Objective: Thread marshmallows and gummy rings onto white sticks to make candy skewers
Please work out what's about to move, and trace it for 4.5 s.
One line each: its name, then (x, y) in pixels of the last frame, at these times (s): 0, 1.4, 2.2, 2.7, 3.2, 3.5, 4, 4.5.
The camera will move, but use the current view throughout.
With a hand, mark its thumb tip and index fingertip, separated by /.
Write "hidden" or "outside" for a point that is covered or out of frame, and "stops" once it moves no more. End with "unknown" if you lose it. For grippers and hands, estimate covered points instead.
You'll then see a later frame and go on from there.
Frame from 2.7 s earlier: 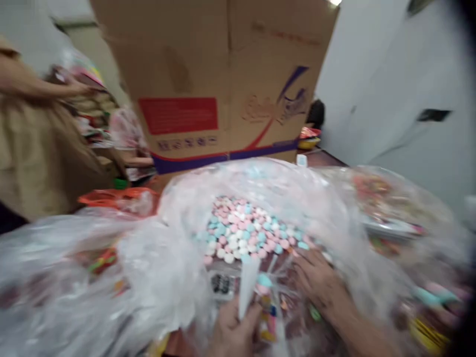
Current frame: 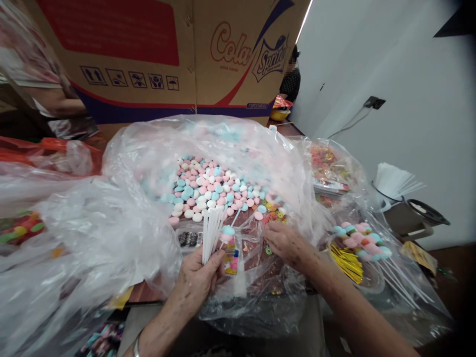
bundle of white sticks: (211, 234) (225, 238) (213, 235) (214, 236) (214, 236) (216, 235) (225, 238) (225, 237)
candy skewer stick: (228, 233) (236, 239) (229, 234) (229, 235) (229, 234) (230, 234) (236, 236) (236, 237)
orange gummy ring: hidden (249, 223) (232, 227) (233, 228) (234, 227) (234, 227) (239, 230) (239, 230)
left hand: (228, 248)/(221, 269) (228, 254)/(231, 262) (224, 250)/(227, 250) (226, 250)/(227, 259) (226, 249)/(229, 250) (224, 251)/(229, 249) (226, 253)/(232, 246) (227, 253)/(234, 251)
right hand: (269, 238)/(266, 245) (250, 224)/(244, 218) (264, 208)/(257, 206) (265, 213)/(261, 214) (258, 220)/(252, 222) (257, 221)/(249, 220) (256, 209)/(253, 203) (249, 213)/(246, 203)

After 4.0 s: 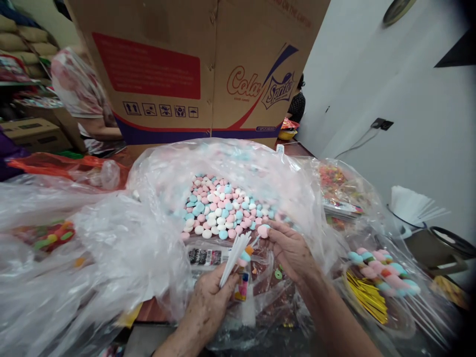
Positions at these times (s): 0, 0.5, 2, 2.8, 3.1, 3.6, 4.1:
bundle of white sticks: (234, 258) (234, 257) (224, 254) (232, 257) (231, 258) (229, 256) (219, 253)
candy skewer stick: (245, 257) (245, 257) (238, 253) (244, 255) (244, 255) (242, 259) (235, 252)
orange gummy ring: (248, 250) (249, 250) (239, 251) (245, 254) (244, 254) (242, 259) (235, 252)
pink and blue marshmallow pair: (263, 231) (260, 232) (243, 243) (249, 247) (248, 246) (245, 253) (239, 244)
red gummy ring: hidden hidden hidden (261, 229) (257, 230) (251, 249) (243, 236)
left hand: (235, 274)/(241, 267) (236, 274)/(243, 273) (233, 269)/(233, 281) (236, 272)/(240, 280) (235, 273)/(240, 279) (235, 272)/(235, 286) (233, 266)/(233, 273)
right hand: (266, 229)/(263, 223) (259, 233)/(256, 222) (275, 236)/(274, 241) (262, 227)/(257, 225) (260, 231)/(256, 225) (252, 250)/(243, 246) (264, 218)/(262, 223)

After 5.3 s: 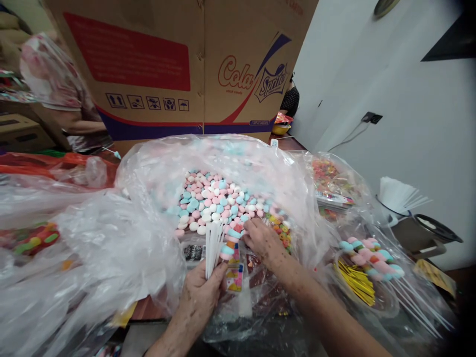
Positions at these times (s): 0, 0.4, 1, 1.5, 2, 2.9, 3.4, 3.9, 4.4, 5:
bundle of white sticks: (213, 248) (213, 248) (221, 250) (226, 251) (226, 249) (210, 250) (210, 249) (210, 248) (212, 248) (215, 247)
candy skewer stick: (231, 243) (232, 243) (237, 244) (240, 244) (241, 239) (228, 243) (335, 217) (354, 234) (372, 250) (372, 250)
pink and blue marshmallow pair: (234, 236) (234, 236) (239, 239) (242, 241) (241, 240) hidden hidden hidden hidden hidden
red gummy ring: (238, 228) (238, 228) (244, 232) (247, 233) (245, 232) hidden hidden hidden hidden hidden
left hand: (228, 262)/(222, 284) (228, 263)/(222, 283) (229, 264)/(231, 266) (230, 264)/(235, 267) (230, 265)/(234, 264) (232, 266)/(225, 270) unknown
right hand: (248, 233)/(244, 234) (248, 234)/(239, 234) (250, 224)/(247, 221) (256, 222)/(251, 214) (251, 225)/(247, 215) (232, 244)/(229, 221) (330, 219)/(324, 199) unknown

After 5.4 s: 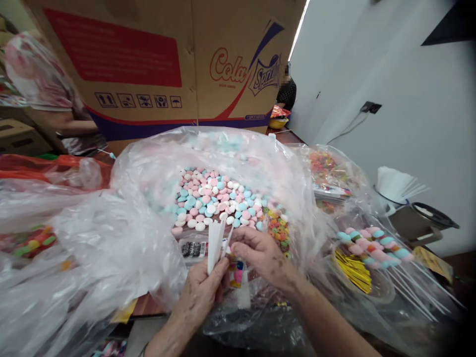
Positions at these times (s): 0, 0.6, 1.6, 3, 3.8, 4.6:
bundle of white sticks: (215, 245) (210, 245) (212, 245) (228, 249) (228, 246) (222, 248)
candy skewer stick: (228, 243) (229, 243) (230, 244) (241, 244) (241, 242) (234, 249)
pink and blue marshmallow pair: hidden hidden (254, 232) (254, 222) (253, 223) (244, 229)
left hand: (229, 255)/(226, 283) (229, 256)/(228, 263) (228, 257)/(228, 266) (232, 265)/(229, 283) (231, 263)/(233, 275) (228, 262)/(233, 267)
right hand: (234, 244)/(230, 246) (265, 228)/(259, 229) (257, 233)/(249, 231) (254, 222)/(252, 218) (251, 222)/(250, 214) (248, 233)/(240, 221)

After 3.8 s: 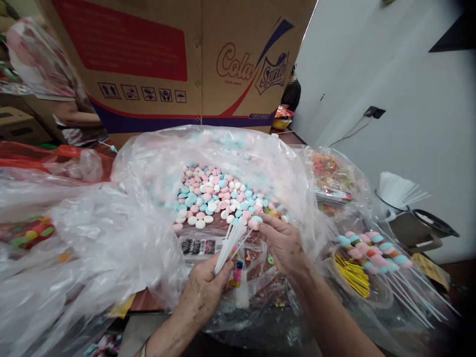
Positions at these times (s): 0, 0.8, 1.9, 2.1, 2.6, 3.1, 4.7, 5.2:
bundle of white sticks: (228, 245) (222, 247) (215, 244) (215, 245) (217, 244) (229, 246) (214, 243) (214, 244)
candy skewer stick: (242, 241) (235, 248) (231, 245) (231, 245) (231, 245) (240, 249) (229, 242) (229, 243)
pink and blue marshmallow pair: (255, 222) (246, 228) (231, 244) (231, 244) (231, 244) (240, 249) (228, 243) (229, 243)
orange gummy ring: hidden hidden hidden hidden hidden (254, 225) (233, 233) (233, 234)
left hand: (231, 262)/(233, 274) (228, 261)/(232, 266) (229, 257)/(229, 261) (228, 258)/(229, 260) (229, 258)/(229, 261) (231, 263)/(230, 279) (227, 257)/(228, 255) (227, 257)/(229, 257)
right hand: (254, 222)/(252, 213) (249, 232)/(241, 220) (282, 234)/(277, 239) (281, 236)/(277, 240) (273, 236)/(271, 242) (254, 229)/(254, 224) (248, 224)/(246, 225) (243, 230)/(239, 232)

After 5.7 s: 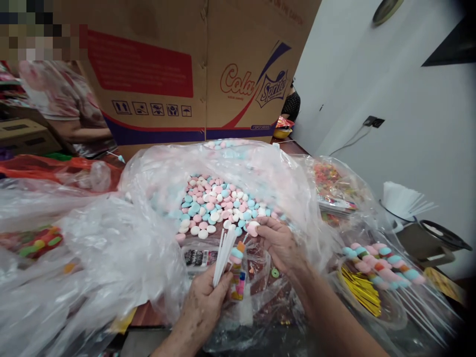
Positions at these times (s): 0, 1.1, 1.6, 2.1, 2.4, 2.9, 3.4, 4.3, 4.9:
orange gummy ring: (241, 247) (240, 247) (234, 252) (234, 249) (235, 249) (235, 249) (240, 252) (243, 253) (238, 256)
pink and white marshmallow pair: (253, 228) (244, 232) (237, 246) (237, 240) (238, 240) (238, 240) (244, 243) (247, 244) (241, 250)
left hand: (232, 272)/(236, 270) (231, 271)/(234, 275) (228, 270)/(231, 270) (231, 268)/(231, 278) (229, 269)/(228, 279) (229, 269)/(230, 269) (232, 273)/(235, 276) stops
right hand: (253, 228)/(254, 226) (246, 235)/(239, 226) (244, 251)/(231, 237) (281, 232)/(277, 237) (277, 236)/(273, 241) (280, 241)/(278, 246) (273, 241)/(270, 244) (257, 239)/(248, 235) (252, 254)/(235, 242)

